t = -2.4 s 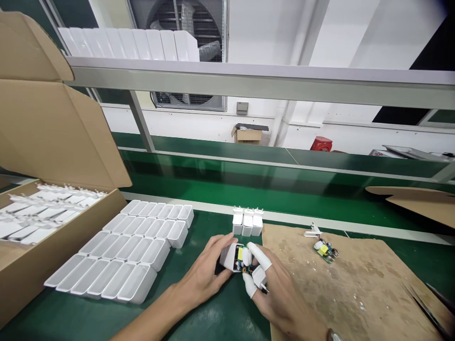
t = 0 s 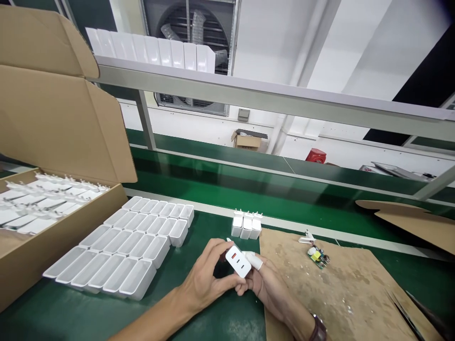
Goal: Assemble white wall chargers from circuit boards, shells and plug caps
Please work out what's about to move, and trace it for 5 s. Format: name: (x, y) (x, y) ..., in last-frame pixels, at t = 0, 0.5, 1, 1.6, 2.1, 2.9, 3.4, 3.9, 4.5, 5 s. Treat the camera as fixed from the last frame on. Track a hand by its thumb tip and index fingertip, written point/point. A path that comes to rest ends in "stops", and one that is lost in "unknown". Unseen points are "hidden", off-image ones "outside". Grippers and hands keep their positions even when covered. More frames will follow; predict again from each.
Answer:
white charger shell: (238, 261) (239, 261) (238, 276) (238, 273) (227, 245) (229, 224) stops
circuit board with white plug cap: hidden (240, 253) (239, 272) (239, 267) hidden hidden hidden hidden hidden hidden
white charger shell: (178, 232) (178, 232) (178, 232) (178, 232) (178, 232) (178, 232) (178, 232) (173, 231) (222, 249) (219, 251)
circuit board with white plug cap: (316, 254) (316, 254) (316, 254) (316, 254) (316, 254) (316, 254) (316, 254) (319, 254) (243, 278) (238, 281)
left hand: (242, 277)/(236, 244) (231, 251)/(235, 241) (242, 289)/(235, 270) (245, 283)/(241, 277) (231, 256)/(226, 253) (228, 225)/(226, 215) (180, 236)/(183, 221) (179, 239)/(185, 238) (222, 261)/(222, 261) (222, 268)/(225, 232)
right hand: (248, 253)/(236, 259) (239, 270)/(249, 241) unknown

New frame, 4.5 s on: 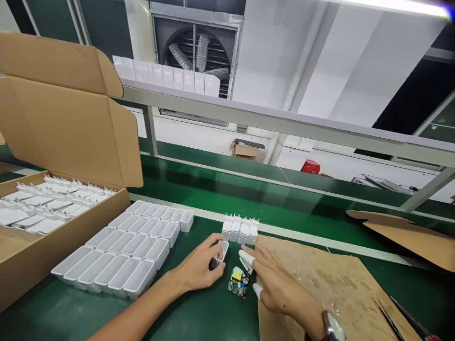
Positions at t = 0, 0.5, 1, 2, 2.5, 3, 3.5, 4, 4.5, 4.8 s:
white charger shell: (220, 252) (218, 254) (224, 255) (227, 256) (229, 256) (235, 265) (233, 258) (231, 262) (234, 264) (241, 265)
circuit board with white plug cap: (240, 280) (235, 284) (242, 256) (240, 259) (242, 260) (234, 256) (235, 247) (230, 253) (239, 246) (238, 249)
left hand: (221, 264)/(220, 263) (220, 270)/(224, 236) (221, 267)/(227, 234) (222, 264)/(231, 235) (225, 265)/(234, 236) (229, 270)/(234, 239) (230, 263)/(227, 232) (226, 250)/(228, 243) (238, 279)/(227, 232) (237, 274)/(230, 238)
right hand: (261, 291)/(239, 255) (249, 300)/(238, 264) (250, 268)/(249, 241) (250, 277)/(244, 246) (250, 275)/(246, 245) (247, 267)/(245, 251) (246, 272)/(236, 258) (240, 274)/(233, 263) (244, 264)/(236, 256) (248, 258)/(236, 258)

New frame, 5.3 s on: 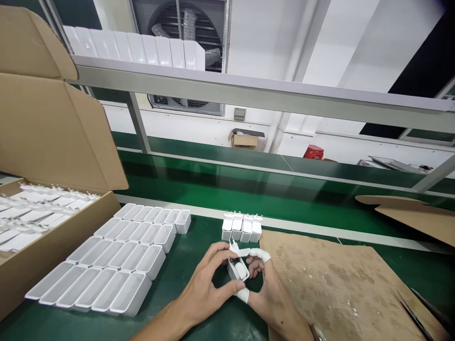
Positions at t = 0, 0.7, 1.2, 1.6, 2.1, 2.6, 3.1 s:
white charger shell: (227, 228) (227, 228) (227, 228) (227, 228) (227, 228) (227, 228) (222, 236)
white charger shell: (238, 271) (239, 265) (238, 266) (238, 266) (211, 228) (218, 231) (214, 235)
assembled white wall charger: (237, 229) (237, 229) (237, 229) (237, 229) (237, 229) (237, 229) (228, 240)
left hand: (240, 281)/(238, 259) (241, 277)/(242, 251) (237, 274)/(243, 267) (239, 282)/(239, 278) (213, 232)/(213, 224) (228, 244)/(234, 203) (218, 258)/(234, 226)
right hand: (238, 282)/(248, 254) (240, 279)/(244, 249) (237, 279)/(243, 245) (240, 292)/(238, 250) (261, 256)/(259, 258) stops

